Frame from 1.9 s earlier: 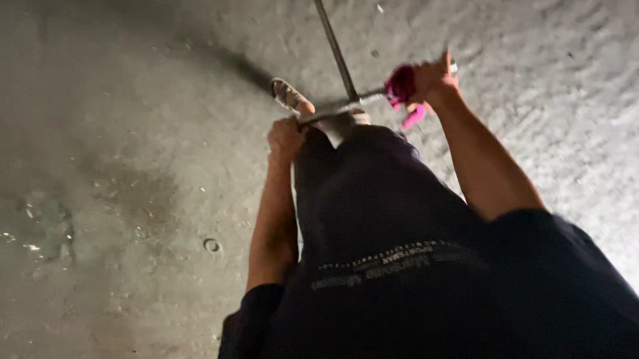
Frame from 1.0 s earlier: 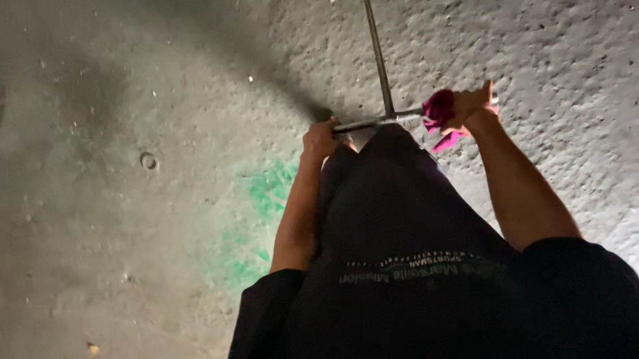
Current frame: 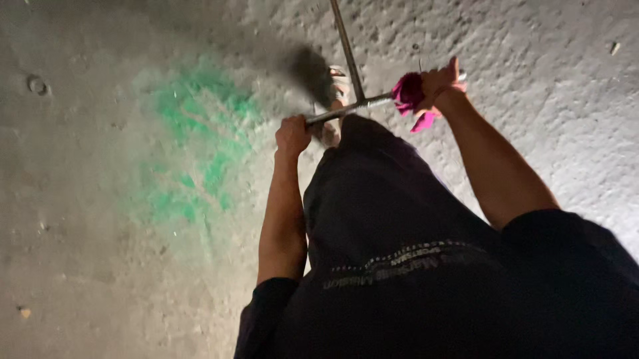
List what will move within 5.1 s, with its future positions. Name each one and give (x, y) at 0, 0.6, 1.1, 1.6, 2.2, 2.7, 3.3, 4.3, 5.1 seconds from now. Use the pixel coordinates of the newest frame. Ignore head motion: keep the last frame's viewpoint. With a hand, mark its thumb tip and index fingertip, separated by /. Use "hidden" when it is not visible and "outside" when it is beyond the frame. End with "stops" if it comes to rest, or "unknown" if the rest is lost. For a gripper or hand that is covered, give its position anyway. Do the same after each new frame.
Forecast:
metal platform trolley with T-handle: (342, 34) (418, 116) (467, 172) (518, 215) (580, 287) (596, 330) outside outside outside
pink cloth: (409, 96) (483, 173) (509, 223) (544, 271) (598, 326) (633, 353) outside outside outside
transformer core with orange coils: hidden hidden hidden (516, 167) (597, 256) hidden hidden hidden hidden
left hand: (315, 125)/(305, 122) (391, 203)/(379, 191) (429, 250)/(418, 246) (482, 301)/(470, 299) (540, 356)/(526, 353) outside outside outside outside
right hand: (410, 117)/(428, 79) (486, 194)/(488, 162) (517, 245)/(524, 218) (550, 287)/(557, 262) (603, 337)/(608, 315) outside outside outside outside

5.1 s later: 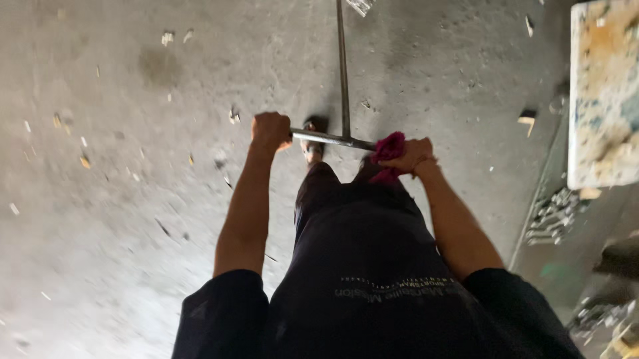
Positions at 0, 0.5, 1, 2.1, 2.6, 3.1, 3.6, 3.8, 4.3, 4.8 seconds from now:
metal platform trolley with T-handle: (341, 50) (340, 145) (339, 235) outside outside outside outside outside outside outside
pink cloth: (389, 153) (370, 218) (355, 290) outside outside outside outside outside outside outside
transformer core with orange coils: hidden hidden (354, 173) hidden hidden hidden hidden hidden hidden outside
left hand: (287, 134)/(283, 132) (284, 224)/(274, 223) (285, 314)/(272, 319) outside outside outside outside outside outside outside
right hand: (378, 167)/(403, 165) (363, 235)/(377, 219) (356, 310)/(371, 285) outside outside outside outside outside outside outside

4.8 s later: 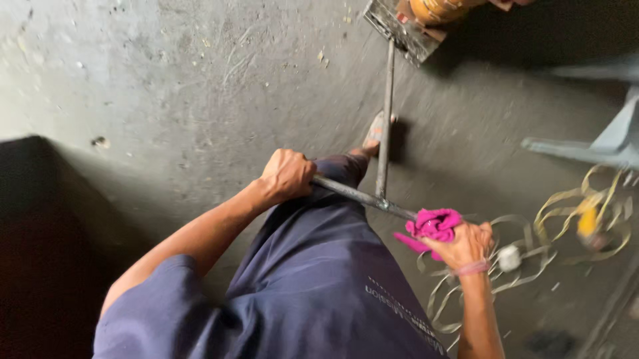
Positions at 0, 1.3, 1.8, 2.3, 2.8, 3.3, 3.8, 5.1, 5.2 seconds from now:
metal platform trolley with T-handle: (388, 95) (168, 136) (73, 66) outside outside outside outside outside outside
pink cloth: (432, 228) (102, 198) outside outside outside outside outside outside outside
transformer core with orange coils: (444, 9) (212, 110) (135, 87) (72, 10) outside outside outside outside outside
left hand: (306, 182)/(304, 177) (77, 112)/(95, 110) outside outside outside outside outside outside outside
right hand: (417, 238)/(442, 236) (56, 193)/(101, 219) outside outside outside outside outside outside outside

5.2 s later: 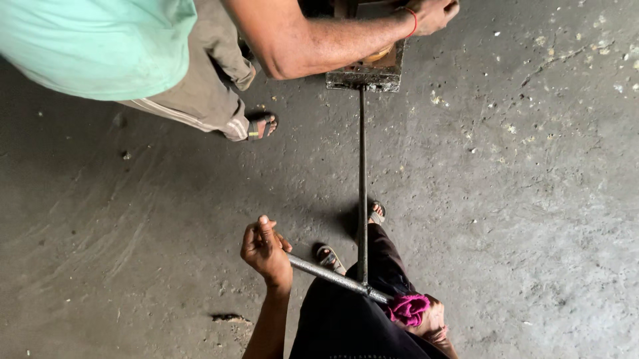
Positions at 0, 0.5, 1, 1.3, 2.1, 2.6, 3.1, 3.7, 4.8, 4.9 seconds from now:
metal platform trolley with T-handle: (362, 160) (371, 76) outside outside outside outside outside outside outside outside
pink cloth: (408, 309) (409, 236) (423, 134) (439, 59) outside outside outside outside outside outside
transformer core with orange coils: (371, 16) outside outside outside outside outside hidden hidden hidden hidden
left hand: (263, 217)/(273, 225) (265, 141)/(276, 153) (263, 77)/(277, 88) (275, 22)/(288, 33) outside outside outside outside outside outside
right hand: (382, 310)/(394, 296) (387, 239)/(401, 226) (419, 144)/(431, 123) (433, 66)/(453, 49) outside outside outside outside outside outside

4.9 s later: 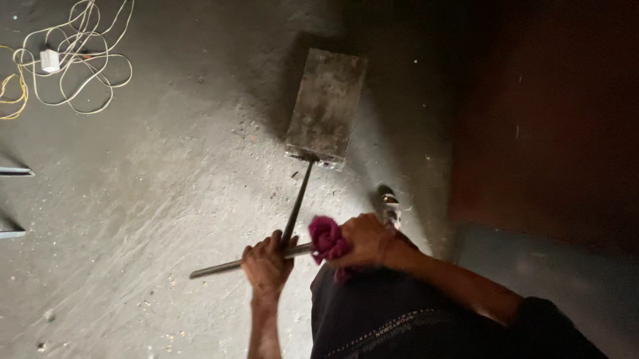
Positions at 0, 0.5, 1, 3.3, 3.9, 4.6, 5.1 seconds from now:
metal platform trolley with T-handle: (306, 179) (325, 169) (338, 158) (340, 136) (347, 131) (343, 139) (345, 139)
pink cloth: (327, 240) (384, 140) outside outside (456, 150) (434, 157) (436, 159)
left hand: (294, 237)/(284, 245) (303, 241)/(292, 248) (316, 222)/(307, 231) (314, 193)/(308, 205) (316, 168)/(313, 181) (318, 186)/(311, 201) (316, 188)/(314, 203)
right hand: (329, 269)/(354, 251) (384, 145)/(365, 145) outside outside (438, 149)/(452, 136) (426, 169)/(439, 162) (428, 169)/(443, 160)

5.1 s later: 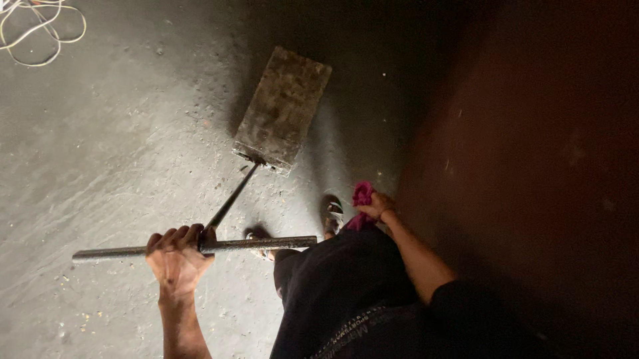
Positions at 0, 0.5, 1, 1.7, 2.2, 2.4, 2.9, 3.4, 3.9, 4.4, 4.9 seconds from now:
metal platform trolley with T-handle: (249, 176) (244, 184) (235, 188) (240, 185) (240, 185) (239, 187) (247, 180) (251, 172) (238, 185) (234, 195) (234, 199)
pink cloth: (361, 199) (362, 207) (381, 153) (337, 174) (373, 214) (365, 209) (370, 208) (368, 203) (367, 205) (366, 209) (367, 211)
left hand: (203, 224)/(199, 239) (203, 228)/(199, 244) (211, 234)/(205, 240) (207, 231)/(201, 243) (201, 221)/(197, 232) (205, 216)/(202, 230) (204, 219)/(202, 235) (208, 216)/(203, 238) (213, 226)/(206, 241) (210, 234)/(202, 248) (209, 233)/(203, 252)
right hand: (351, 209)/(369, 201) (350, 214)/(362, 204) (361, 149)/(370, 140) (324, 183)/(331, 161) (356, 217)/(367, 210) (348, 216)/(357, 204) (356, 217)/(373, 215) (357, 212)/(373, 206) (349, 215)/(353, 200) (351, 218)/(356, 204) (352, 221)/(357, 206)

